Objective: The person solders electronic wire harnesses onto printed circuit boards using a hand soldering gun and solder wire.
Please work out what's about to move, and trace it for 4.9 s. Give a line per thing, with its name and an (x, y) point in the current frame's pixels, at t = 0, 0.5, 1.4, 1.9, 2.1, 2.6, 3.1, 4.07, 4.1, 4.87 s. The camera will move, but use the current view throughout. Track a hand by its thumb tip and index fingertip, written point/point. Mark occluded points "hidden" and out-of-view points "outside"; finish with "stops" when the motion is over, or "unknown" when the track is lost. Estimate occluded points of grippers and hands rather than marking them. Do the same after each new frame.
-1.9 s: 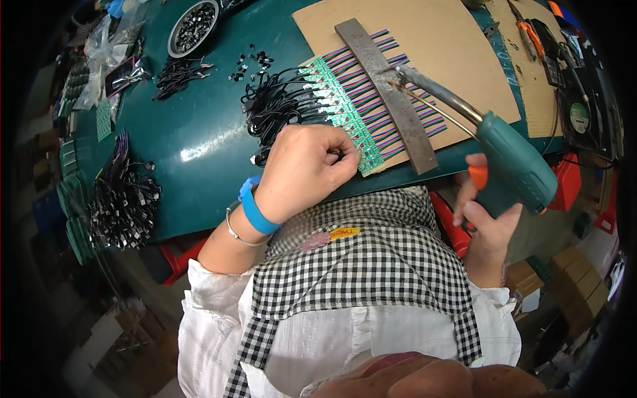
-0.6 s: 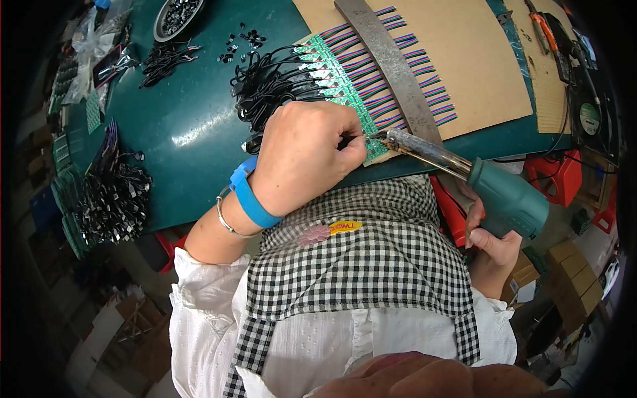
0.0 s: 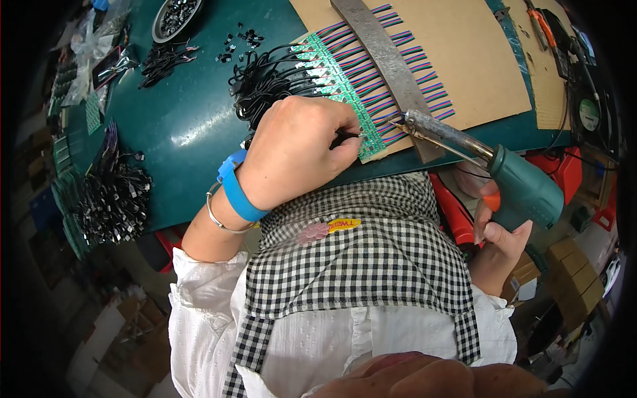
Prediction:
green soldering gun: (520, 184) (521, 189) (507, 197) (505, 195) (509, 198) (505, 195) (513, 191) (545, 164) (544, 158) (538, 146)
short black wire lead: (345, 135) (349, 142) (346, 139) (349, 133) (349, 135) (349, 136) (351, 136) (327, 156) stops
left hand: (351, 133)/(348, 129) (358, 143)/(350, 140) (351, 138)/(345, 136) (350, 136)/(345, 133) (355, 144)/(344, 137) (351, 137)/(343, 135) (351, 136)/(343, 136) (271, 156)/(269, 141) (258, 143)/(256, 129) (111, 70)/(114, 68)
right hand: (488, 231)/(496, 175) (489, 235)/(498, 180) (474, 239)/(490, 185) (474, 236)/(489, 185) (478, 238)/(492, 187) (474, 236)/(489, 182) (480, 234)/(490, 186) (510, 208)/(508, 151) (510, 208)/(508, 150) (506, 202)/(504, 143)

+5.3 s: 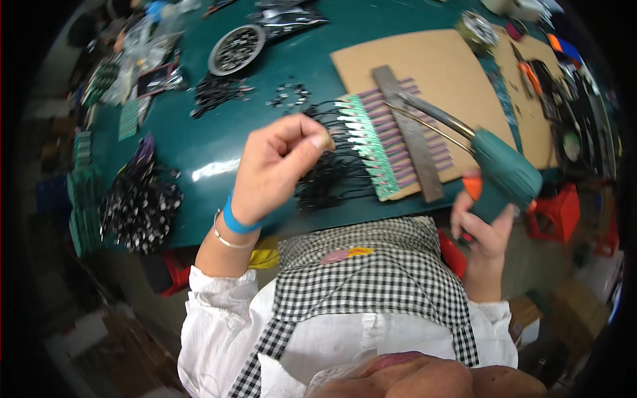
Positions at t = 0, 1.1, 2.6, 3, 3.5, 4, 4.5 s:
green soldering gun: (503, 164) (469, 158) (491, 172) (503, 224) (496, 231) (495, 228) (510, 223)
short black wire lead: (320, 145) (393, 207) (370, 202) (367, 191) stops
left hand: (321, 138)/(327, 144) (402, 209)/(398, 208) (380, 205)/(380, 204) (374, 191)/(373, 191) stops
right hand: (465, 216)/(469, 167) (421, 209)/(441, 159) (440, 212)/(455, 168) (474, 263)/(485, 216) (468, 267)/(480, 231) (470, 266)/(479, 225) (485, 261)/(489, 222)

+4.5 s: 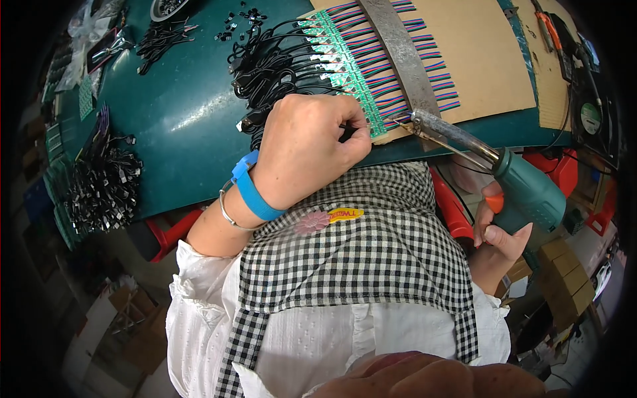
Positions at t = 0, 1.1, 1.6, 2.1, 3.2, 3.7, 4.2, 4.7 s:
green soldering gun: (526, 187) (521, 189) (523, 189) (559, 153) (514, 47) (519, 53) (514, 46) (520, 56)
circuit board strip with black cables and ribbon wires: (345, 71) (345, 71) (345, 71) (345, 71) (336, 73) (61, 194) (56, 203) (68, 183)
short black wire lead: (348, 129) (351, 137) (351, 137) (322, 141) hidden hidden hidden hidden
left hand: (361, 126)/(356, 125) (363, 132)/(358, 130) (361, 133)/(358, 130) (301, 155)/(295, 106) (306, 115)/(289, 24) (64, 210)/(60, 156) (63, 201)/(65, 207) (66, 173)/(62, 189)
right hand: (493, 229)/(499, 178) (486, 234)/(495, 182) (490, 231)/(497, 174) (479, 176)/(512, 117) (488, 69)/(525, 45) (494, 71)/(528, 52) (498, 69)/(534, 53) (501, 75)/(536, 60)

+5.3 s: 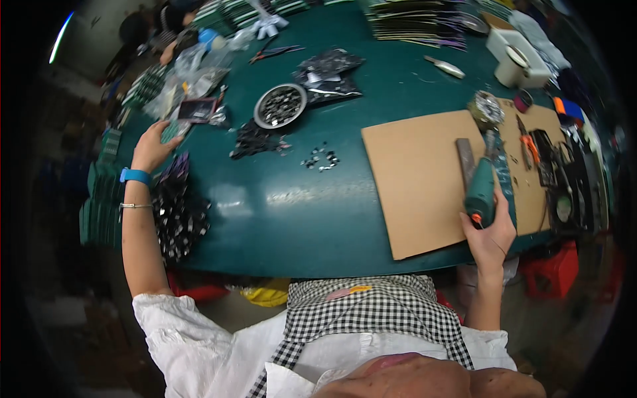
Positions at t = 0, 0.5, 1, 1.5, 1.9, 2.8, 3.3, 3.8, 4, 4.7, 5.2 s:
green soldering gun: (481, 191) (487, 199) (541, 192) (516, 179) stops
stack of circuit board strips with purple ribbon wires: hidden outside outside outside outside (316, 276) (346, 232) (327, 222) (332, 222) (321, 228) (325, 229)
left hand: (180, 139)/(168, 121) (383, 24)/(371, 9) outside outside (282, 102)/(296, 74) (270, 185)/(278, 162) (316, 172)/(318, 155) (303, 156)/(302, 143) (306, 161)/(297, 152) (251, 191)/(245, 179) (307, 183)/(291, 184)
right hand: (471, 213)/(497, 187) (474, 222)/(501, 197) (551, 216)/(522, 203) (515, 204)/(523, 199) (607, 155)/(610, 135) (332, 122)/(328, 126) (339, 143)/(344, 145) (327, 144)/(332, 156) (326, 146)/(331, 158) (324, 142)/(324, 151) (331, 169)/(333, 181)

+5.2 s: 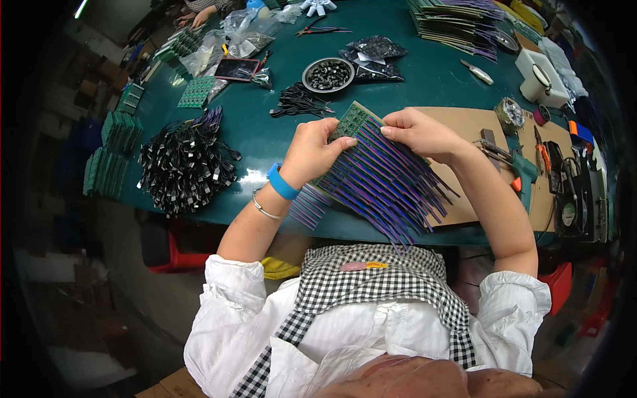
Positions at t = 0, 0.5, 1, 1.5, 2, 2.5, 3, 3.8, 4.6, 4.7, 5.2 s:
stack of circuit board strips with purple ribbon wires: (378, 171) (388, 180) (390, 169) (388, 168) (395, 171) (379, 184) (381, 182) (392, 172) (374, 176) (375, 183) (410, 161)
circuit board strip with purple ribbon wires: hidden (335, 137) (316, 209) (316, 209) (316, 209) (316, 209) (316, 209) hidden hidden hidden hidden
circuit board strip with purple ribbon wires: hidden hidden hidden hidden hidden hidden hidden (306, 190) (289, 191) (289, 191) hidden
left hand: (354, 141)/(338, 140) (328, 128)/(320, 128) (298, 148)/(293, 134) (378, 139)/(373, 138) (381, 136)/(363, 136) (370, 147)/(375, 147) (368, 136)/(356, 134) (312, 149)/(307, 138) (368, 143)/(356, 139) (367, 143)/(356, 139) (297, 158)/(294, 145)
right hand: (380, 130)/(377, 142) (383, 125)/(379, 138) (394, 116)/(392, 130) (406, 129)/(396, 142) (405, 131)/(398, 145) (404, 140)/(397, 156) (396, 129)/(397, 147) (413, 106)/(404, 121) (402, 138)/(395, 152) (402, 140)/(393, 153) (443, 112)/(428, 122)

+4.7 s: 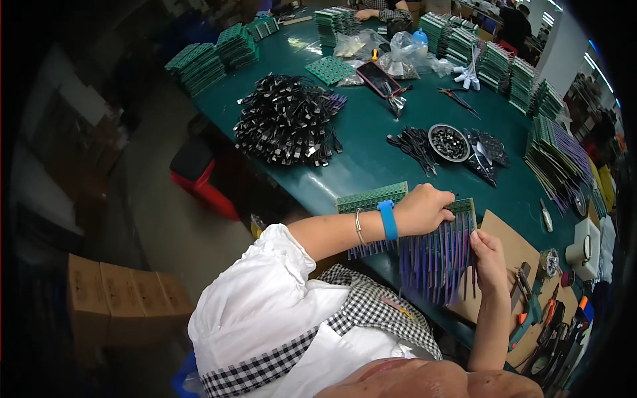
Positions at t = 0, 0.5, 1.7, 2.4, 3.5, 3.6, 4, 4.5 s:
stack of circuit board strips with purple ribbon wires: (436, 249) (471, 250) (432, 255) (454, 284) (449, 287) (451, 285) (472, 271) (454, 281)
left hand: (454, 216)/(447, 208) (393, 188)/(397, 177) (443, 236)/(442, 223) (462, 261)/(467, 255) (456, 264)/(468, 254) (455, 262)/(468, 250) (462, 243)/(469, 236) (455, 247)/(462, 241)
right hand: (474, 231)/(462, 236) (515, 230)/(500, 231) (460, 231)/(450, 239) (487, 276)/(490, 269) (475, 275)/(484, 270) (480, 274)/(487, 269) (498, 272)/(499, 270) (480, 280)/(491, 268)

